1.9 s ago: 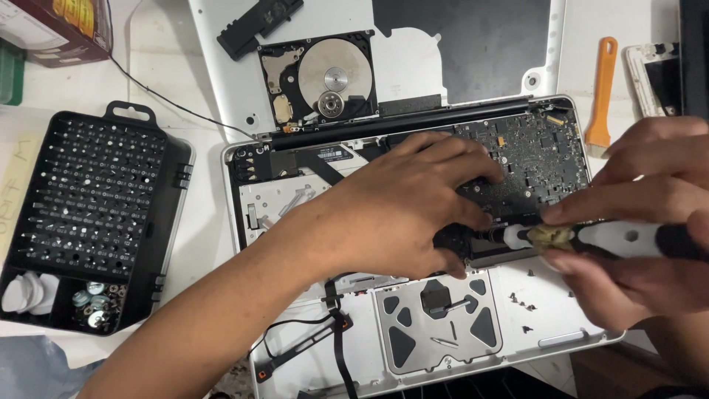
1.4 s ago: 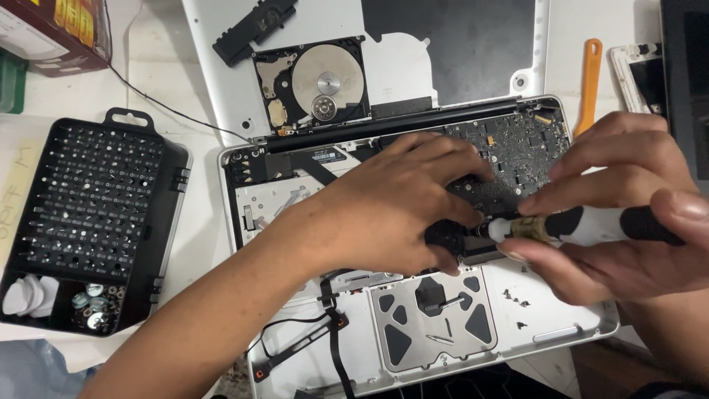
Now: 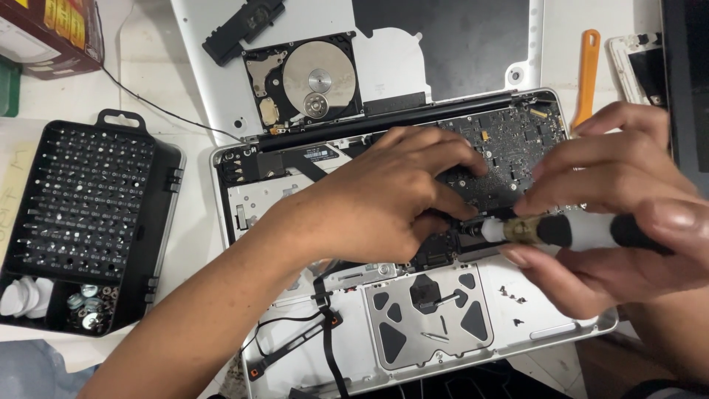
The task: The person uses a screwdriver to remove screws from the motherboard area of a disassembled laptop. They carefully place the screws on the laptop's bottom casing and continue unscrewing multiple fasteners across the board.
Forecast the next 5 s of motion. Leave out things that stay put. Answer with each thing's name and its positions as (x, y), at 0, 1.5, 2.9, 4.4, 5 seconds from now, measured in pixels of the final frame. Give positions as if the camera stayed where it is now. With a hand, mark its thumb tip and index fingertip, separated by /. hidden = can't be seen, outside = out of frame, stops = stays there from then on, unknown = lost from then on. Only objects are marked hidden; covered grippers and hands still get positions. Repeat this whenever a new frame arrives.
black and white precision screwdriver with yellowish tape: (557, 231) (556, 238) (559, 231) (555, 237) (545, 223)
left hand: (432, 235)/(476, 232) (432, 234)/(476, 233) (440, 236)/(474, 228) (454, 238)/(476, 236) (455, 233)/(474, 234)
right hand: (498, 245)/(648, 204) (486, 252)/(613, 201) (497, 260)/(658, 204) (490, 256)/(647, 221) (488, 237)/(635, 192)

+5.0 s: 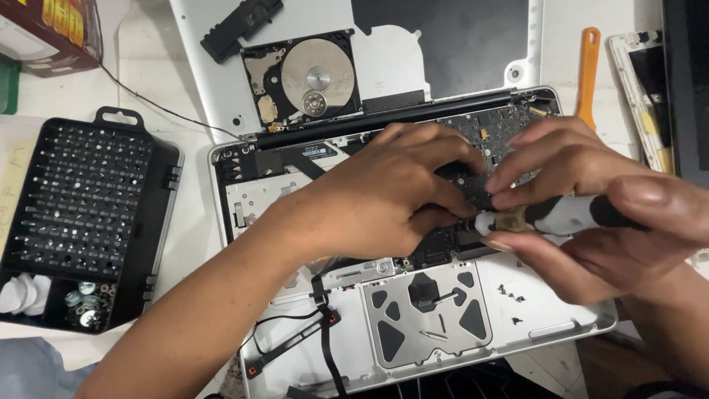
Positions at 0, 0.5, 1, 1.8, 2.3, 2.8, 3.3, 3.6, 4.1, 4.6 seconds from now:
left hand: (455, 229)/(474, 231) (447, 226)/(469, 227) (445, 231)/(472, 229) (448, 228)/(471, 230) (437, 224)/(472, 231) (447, 229)/(471, 231) (448, 229)/(474, 229) (439, 224)/(474, 229) stops
right hand: (487, 233)/(631, 184) (503, 237)/(522, 194) (476, 224)/(635, 179) (474, 220)/(653, 173) (491, 228)/(647, 164) (506, 225)/(645, 166) (474, 235)/(517, 198) (496, 233)/(590, 176) (460, 238)/(503, 221) (491, 235)/(489, 221)

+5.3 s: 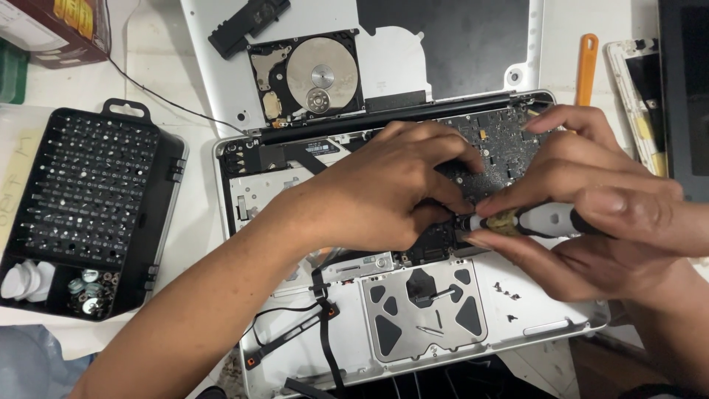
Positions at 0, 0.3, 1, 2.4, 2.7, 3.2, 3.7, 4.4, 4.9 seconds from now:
black and white precision screwdriver with yellowish tape: (527, 219) (531, 217) (526, 219) (538, 250) (543, 243) (599, 196) (593, 187) (607, 187) (604, 202)
left hand: (445, 226)/(471, 232) (440, 226)/(465, 233) (431, 224)/(465, 232) (461, 228)/(472, 218) (462, 231)/(470, 222) (472, 269)/(480, 237) (482, 280)/(475, 258) (483, 280)/(462, 265) (484, 287)/(457, 267)
right hand: (461, 232)/(488, 219) (463, 249)/(485, 200) (477, 235)/(551, 187) (510, 297)/(528, 198) (516, 285)/(538, 185) (556, 241)/(650, 100) (557, 206)/(556, 188) (579, 201)/(575, 196) (569, 230)/(562, 198)

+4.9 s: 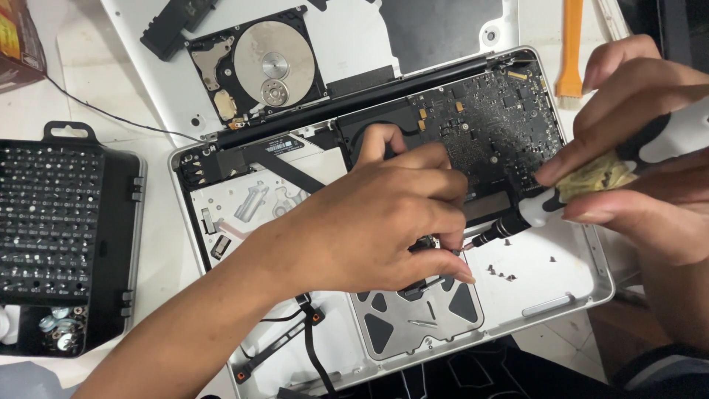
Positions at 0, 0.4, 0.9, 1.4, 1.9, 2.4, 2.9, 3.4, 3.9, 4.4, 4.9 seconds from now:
black and white precision screwdriver with yellowish tape: (598, 177) (598, 186) (602, 211) (608, 200) (614, 194) (617, 198) (633, 205) (633, 205) (636, 215) (640, 209) (643, 184)
left hand: (472, 285)/(444, 262) (471, 288)/(439, 261) (474, 278)/(433, 244) (467, 280)/(441, 249) (467, 282)/(442, 249) (477, 280)/(443, 246) (485, 279)/(443, 238) (485, 275)/(448, 239) (487, 279)/(450, 247) (489, 279)/(459, 244) (489, 233)/(476, 208)
right hand: (562, 212)/(552, 176) (561, 221)/(552, 197) (563, 255)/(561, 186) (571, 227)/(570, 174) (581, 218)/(575, 175) (585, 233)/(572, 177) (620, 236)/(601, 181) (621, 239)/(607, 185) (634, 269)/(636, 260) (650, 269)/(639, 251) (623, 224)/(640, 225)

